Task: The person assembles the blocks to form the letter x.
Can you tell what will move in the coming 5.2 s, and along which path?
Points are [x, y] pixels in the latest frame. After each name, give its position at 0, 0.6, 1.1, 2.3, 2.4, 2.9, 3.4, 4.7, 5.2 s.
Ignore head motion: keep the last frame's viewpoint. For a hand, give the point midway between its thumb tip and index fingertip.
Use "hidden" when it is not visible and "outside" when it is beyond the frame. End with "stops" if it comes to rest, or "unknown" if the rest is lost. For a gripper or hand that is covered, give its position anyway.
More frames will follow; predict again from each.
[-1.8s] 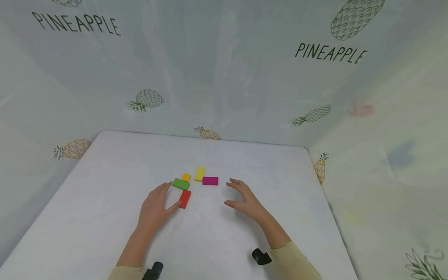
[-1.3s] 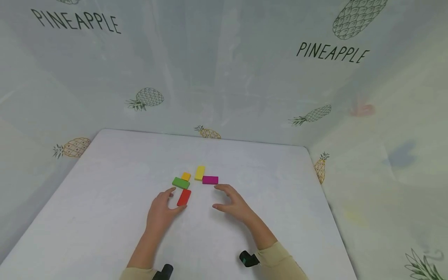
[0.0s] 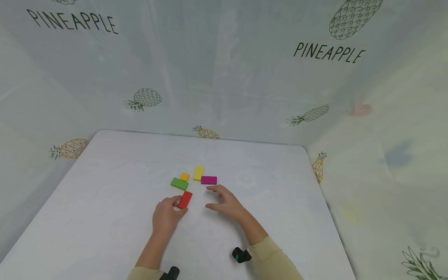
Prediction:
red rectangular block: [185, 200] [188, 204] [188, 207] stops
small orange-yellow square block: [185, 177] [185, 177] [185, 177] [185, 177] [185, 177] [185, 177] [185, 176] [191, 178] [194, 184]
left hand: [182, 206] [185, 211] [184, 215] stops
right hand: [206, 199] [201, 194] [197, 190] [187, 179] [186, 179] [185, 179] [185, 179] [191, 180] [195, 185]

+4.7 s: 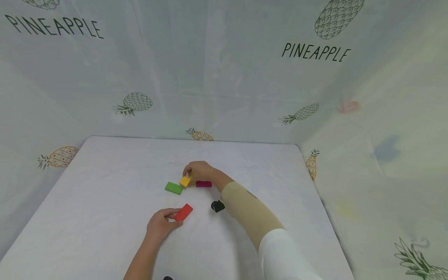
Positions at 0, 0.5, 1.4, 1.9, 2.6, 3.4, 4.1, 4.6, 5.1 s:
small orange-yellow square block: [185, 181] [188, 187] [192, 197] [193, 200] stops
right hand: [185, 183] [188, 188] [193, 199] [194, 203] stops

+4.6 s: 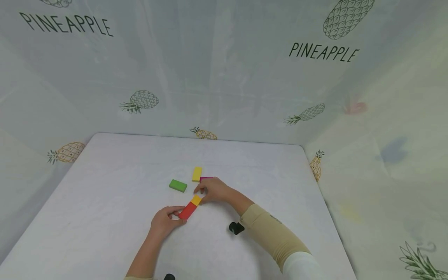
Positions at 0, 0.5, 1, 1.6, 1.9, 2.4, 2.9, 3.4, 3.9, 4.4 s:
left hand: [184, 218] [183, 218] [184, 218] [184, 217] [185, 214] [191, 209] stops
right hand: [196, 202] [197, 203] [197, 200] [202, 188] [203, 185] stops

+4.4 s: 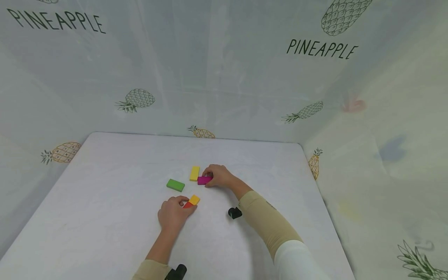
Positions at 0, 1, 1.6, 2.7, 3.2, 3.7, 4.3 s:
magenta rectangular block: [205, 180] [206, 181] [203, 185] [202, 190] stops
right hand: [203, 183] [204, 183] [202, 187] [201, 193] stops

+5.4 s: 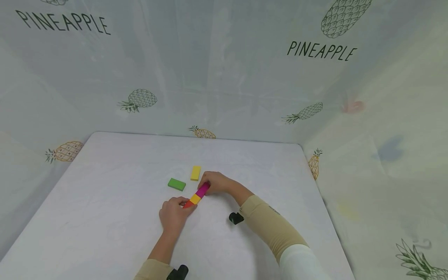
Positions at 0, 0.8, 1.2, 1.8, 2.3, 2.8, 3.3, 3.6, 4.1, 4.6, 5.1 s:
yellow rectangular block: [195, 173] [195, 173] [195, 173] [195, 173] [195, 173] [196, 175] [197, 176] [197, 178] [198, 182] [199, 189] [201, 194]
left hand: [191, 207] [191, 207] [192, 207] [192, 206] [191, 206] [189, 206] [185, 208] [184, 210] [184, 213] stops
right hand: [201, 194] [200, 185] [197, 180] [196, 180] [193, 179] [192, 180] [193, 180] [193, 183] [195, 186] [197, 195] [199, 201]

